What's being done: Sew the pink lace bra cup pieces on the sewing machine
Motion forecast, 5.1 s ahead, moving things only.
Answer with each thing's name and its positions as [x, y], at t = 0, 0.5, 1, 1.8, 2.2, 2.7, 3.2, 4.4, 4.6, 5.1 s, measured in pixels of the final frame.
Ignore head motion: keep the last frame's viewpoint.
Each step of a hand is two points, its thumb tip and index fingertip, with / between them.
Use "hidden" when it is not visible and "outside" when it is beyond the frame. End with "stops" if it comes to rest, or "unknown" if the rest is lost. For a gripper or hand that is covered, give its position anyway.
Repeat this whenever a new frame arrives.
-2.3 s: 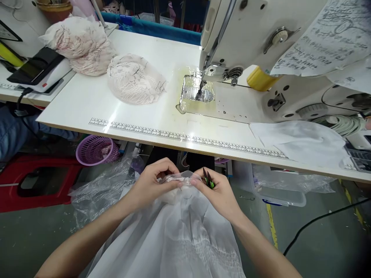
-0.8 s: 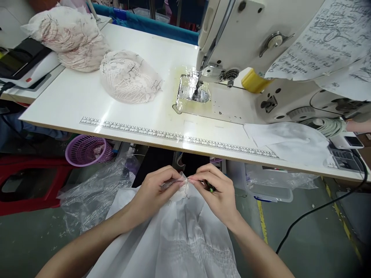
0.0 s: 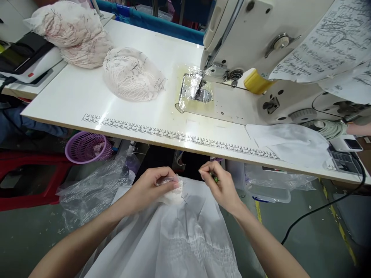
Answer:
pale pink lace bra cup piece: [173, 192] [173, 190] [172, 191] [176, 191] [178, 192] [166, 186] [181, 193] [187, 177] [186, 180] [186, 182]
green thread snips: [214, 178] [208, 181] [215, 188] [210, 188] [206, 186] [243, 186] [205, 179] [216, 191] [213, 191] [211, 188]
left hand: [181, 182]/[175, 188] [182, 184]/[178, 186] [182, 187]/[175, 191] [186, 187]/[183, 187] [190, 191]/[185, 192] [174, 179]/[174, 184] [188, 184]/[191, 188] [178, 178]/[185, 191] [179, 181]/[186, 192] [178, 182]/[185, 192]
right hand: [201, 173]/[202, 179] [191, 177]/[188, 182] [204, 183]/[201, 188] [197, 186]/[195, 189] [194, 183]/[194, 191] [232, 183]/[234, 189] [192, 194]/[186, 178] [196, 185]/[192, 183] [193, 184]/[189, 183] [193, 183]/[192, 187]

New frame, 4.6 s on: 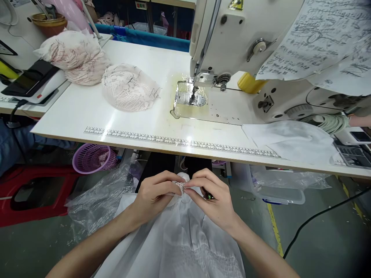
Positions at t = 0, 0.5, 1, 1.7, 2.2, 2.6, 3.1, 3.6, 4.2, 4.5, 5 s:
pale pink lace bra cup piece: [181, 185] [182, 186] [183, 195] [185, 191] [180, 189] [181, 192] [163, 183] [180, 191] [175, 194] [177, 195] [142, 109]
green thread snips: [208, 195] [207, 191] [203, 181] [219, 183] [209, 181] [206, 182] [262, 177] [213, 191] [204, 191] [225, 180] [274, 202]
left hand: [175, 186]/[182, 197] [174, 187]/[182, 197] [171, 193]/[178, 206] [180, 197]/[180, 206] [177, 185]/[179, 186] [184, 192]/[182, 194] [162, 180]/[162, 183] [188, 187]/[185, 187] [189, 192]/[188, 191] [188, 192]/[184, 193] [138, 86]/[135, 91]
right hand: [189, 188]/[184, 188] [189, 188]/[188, 191] [193, 180]/[196, 184] [204, 185]/[206, 196] [196, 182]/[195, 192] [194, 179]/[194, 190] [247, 174]/[249, 182] [195, 192]/[197, 188] [190, 189]/[184, 185] [212, 177]/[212, 183] [270, 201]/[270, 203]

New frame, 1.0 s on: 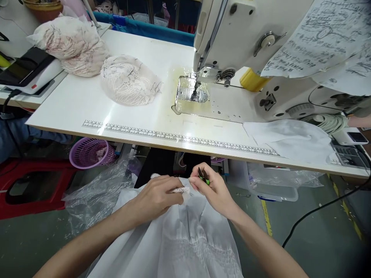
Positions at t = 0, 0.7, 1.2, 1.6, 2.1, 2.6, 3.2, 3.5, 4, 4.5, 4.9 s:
pale pink lace bra cup piece: [184, 191] [186, 187] [181, 184] [182, 187] [164, 178] [180, 187] [176, 189] [178, 190] [145, 102] [172, 116] [172, 124]
green thread snips: [204, 178] [220, 179] [210, 177] [207, 178] [262, 175] [214, 187] [205, 187] [225, 177] [271, 199] [265, 142] [233, 101]
left hand: [172, 189]/[178, 201] [180, 192]/[181, 201] [178, 181]/[180, 181] [184, 188]/[183, 190] [163, 175]/[162, 178] [189, 183]/[186, 183] [190, 188]/[188, 187] [189, 188]/[185, 189] [142, 77]/[138, 83] [188, 139]/[187, 131] [195, 94]/[191, 92]
right hand: [194, 176]/[197, 180] [205, 181]/[207, 192] [197, 178]/[196, 188] [196, 175]/[195, 186] [247, 171]/[249, 178] [196, 188]/[198, 184] [191, 184]/[185, 181] [212, 174]/[212, 179] [267, 197]/[267, 199] [255, 140]/[251, 127] [235, 102]/[230, 96]

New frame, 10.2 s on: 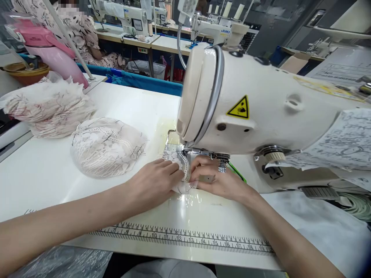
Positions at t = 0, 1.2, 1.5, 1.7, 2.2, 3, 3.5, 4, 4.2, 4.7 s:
pale pink lace bra cup piece: [177, 171] [179, 169] [179, 169] [178, 168] [171, 160] [171, 159] [172, 158] [172, 156] [172, 155] [171, 153]
left hand: [176, 184]/[176, 183] [180, 182]/[185, 175] [178, 179]/[188, 172] [183, 182]/[187, 172] [167, 177]/[177, 169] [173, 172]/[179, 163] [176, 175]/[182, 161] [178, 175]/[185, 162] [179, 173]/[185, 161] [178, 168]/[184, 163]
right hand: [192, 181]/[191, 184] [193, 178]/[187, 176] [195, 174]/[189, 172] [194, 174]/[188, 173] [184, 178]/[178, 181] [185, 174]/[178, 175] [187, 171]/[181, 171] [192, 168]/[185, 165] stops

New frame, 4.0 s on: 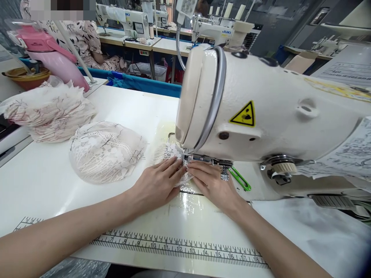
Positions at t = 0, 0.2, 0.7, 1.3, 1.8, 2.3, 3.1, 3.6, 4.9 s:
pale pink lace bra cup piece: [172, 161] [172, 160] [171, 157] [170, 154] [170, 152] [168, 150] [169, 152] [171, 153] [169, 149]
left hand: [179, 181]/[187, 167] [179, 179]/[186, 166] [179, 174]/[185, 168] [174, 173]/[180, 166] [174, 174]/[182, 164] [177, 176]/[182, 163] [180, 177]/[185, 164] [178, 176]/[185, 170] [176, 175]/[183, 165]
right hand: [194, 174]/[186, 170] [194, 173]/[187, 169] [193, 172]/[185, 168] [191, 174]/[183, 177] [191, 175]/[182, 175] [191, 174]/[184, 175] [197, 171]/[189, 169] [197, 171]/[188, 167] [184, 179]/[182, 177]

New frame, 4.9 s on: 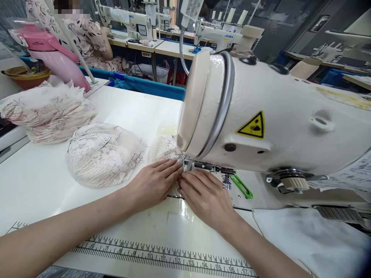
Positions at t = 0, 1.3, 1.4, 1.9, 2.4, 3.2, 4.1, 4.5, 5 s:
left hand: [176, 181]/[183, 170] [179, 181]/[185, 170] [180, 179]/[186, 172] [182, 178]/[184, 172] [181, 174]/[182, 172] [180, 182]/[186, 173] [185, 185]/[186, 171] stops
right hand: [183, 185]/[182, 183] [201, 180]/[188, 173] [197, 179]/[188, 172] [190, 177]/[185, 173] [188, 177]/[182, 171] [198, 182]/[187, 181] [204, 181]/[190, 176] [205, 179]/[192, 173] [201, 178]/[188, 173]

